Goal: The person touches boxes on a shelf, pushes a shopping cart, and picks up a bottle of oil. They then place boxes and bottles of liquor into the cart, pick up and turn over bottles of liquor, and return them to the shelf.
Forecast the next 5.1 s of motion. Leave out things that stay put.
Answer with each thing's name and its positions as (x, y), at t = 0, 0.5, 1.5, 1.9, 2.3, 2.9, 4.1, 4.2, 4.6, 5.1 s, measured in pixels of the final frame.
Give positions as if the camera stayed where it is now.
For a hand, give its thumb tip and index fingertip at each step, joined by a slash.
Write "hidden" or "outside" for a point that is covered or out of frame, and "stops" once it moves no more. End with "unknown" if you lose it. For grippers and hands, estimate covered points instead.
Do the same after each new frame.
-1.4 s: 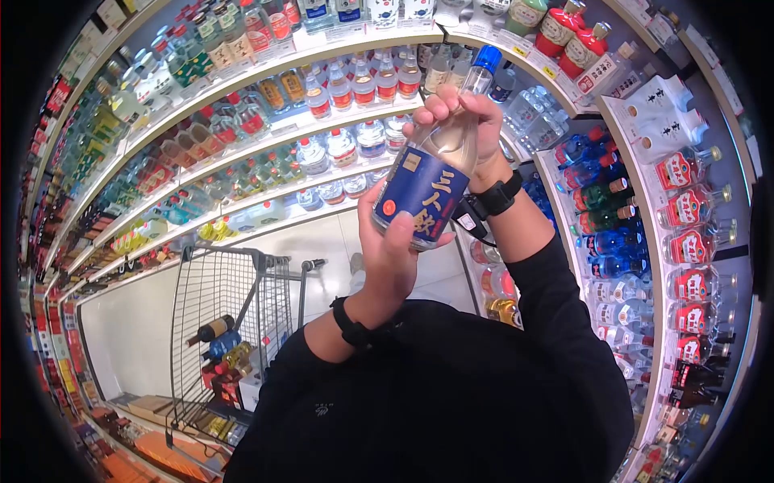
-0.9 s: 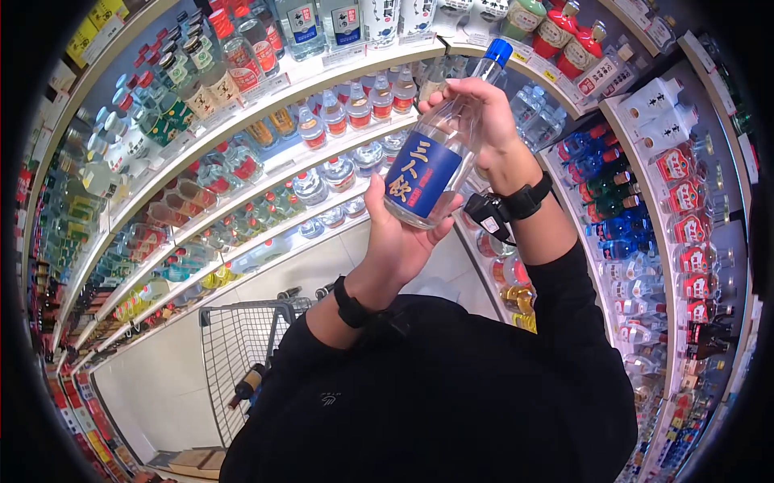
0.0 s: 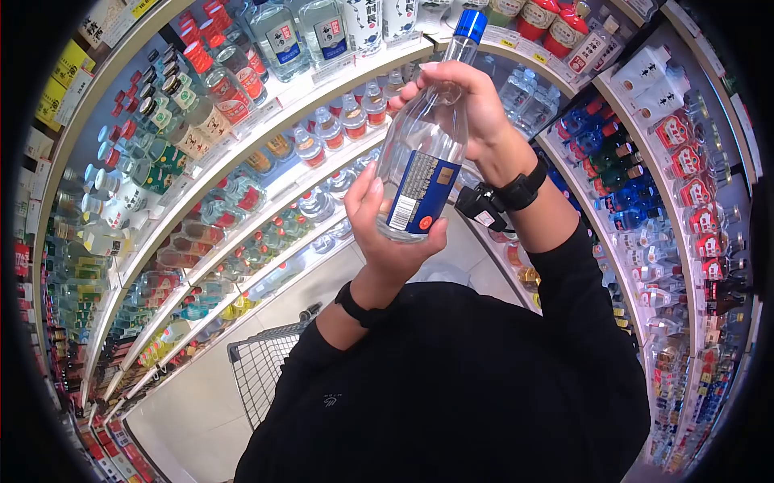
clear liquor bottle with blue label and cap: (427, 147) (414, 152) (415, 190) (429, 194) (483, 112) (475, 71) (464, 81) (464, 81) (459, 94) hidden
wire shopping cart: (266, 374) (266, 374) (266, 374) (266, 374) (266, 374) (266, 374) (266, 374) (266, 374) (266, 374) (317, 470)
left hand: (444, 218)/(378, 184) (438, 224)/(364, 193) (364, 196)/(391, 189) (385, 190)/(408, 191) (334, 195)/(351, 198) (337, 278)/(352, 277) (389, 320)/(397, 318) (394, 333)/(402, 329) (386, 391)/(392, 387) (375, 458)/(374, 465)
right hand: (429, 66)/(420, 82) (413, 70)/(395, 81) (421, 161)/(419, 159) (434, 186)/(440, 175) (475, 120)/(480, 113) (467, 79)/(469, 75) (462, 74)/(469, 67) (463, 75)/(475, 65) (449, 116)/(456, 100) (352, 308)/(337, 298)

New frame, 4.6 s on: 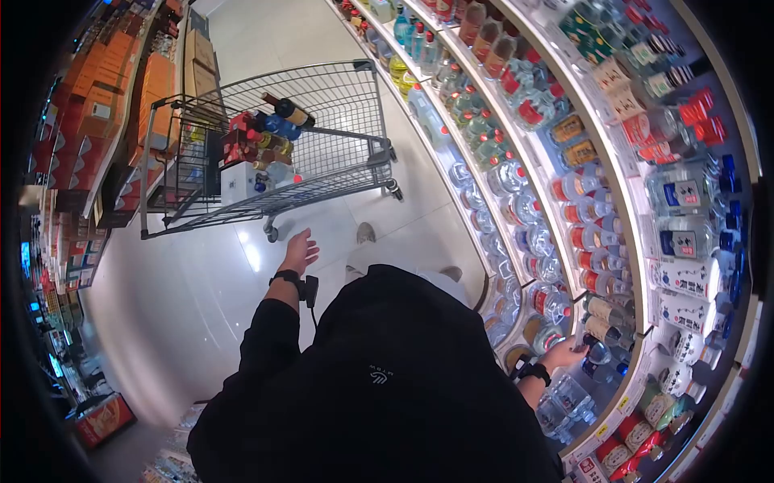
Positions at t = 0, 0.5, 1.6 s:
wire shopping cart: (272, 147) (259, 146) (257, 145)
left hand: (308, 229)/(310, 234) (230, 204)/(221, 202) (237, 195)/(228, 204)
right hand: (576, 336)/(587, 345) (411, 209)/(423, 194) (319, 163)/(353, 143)

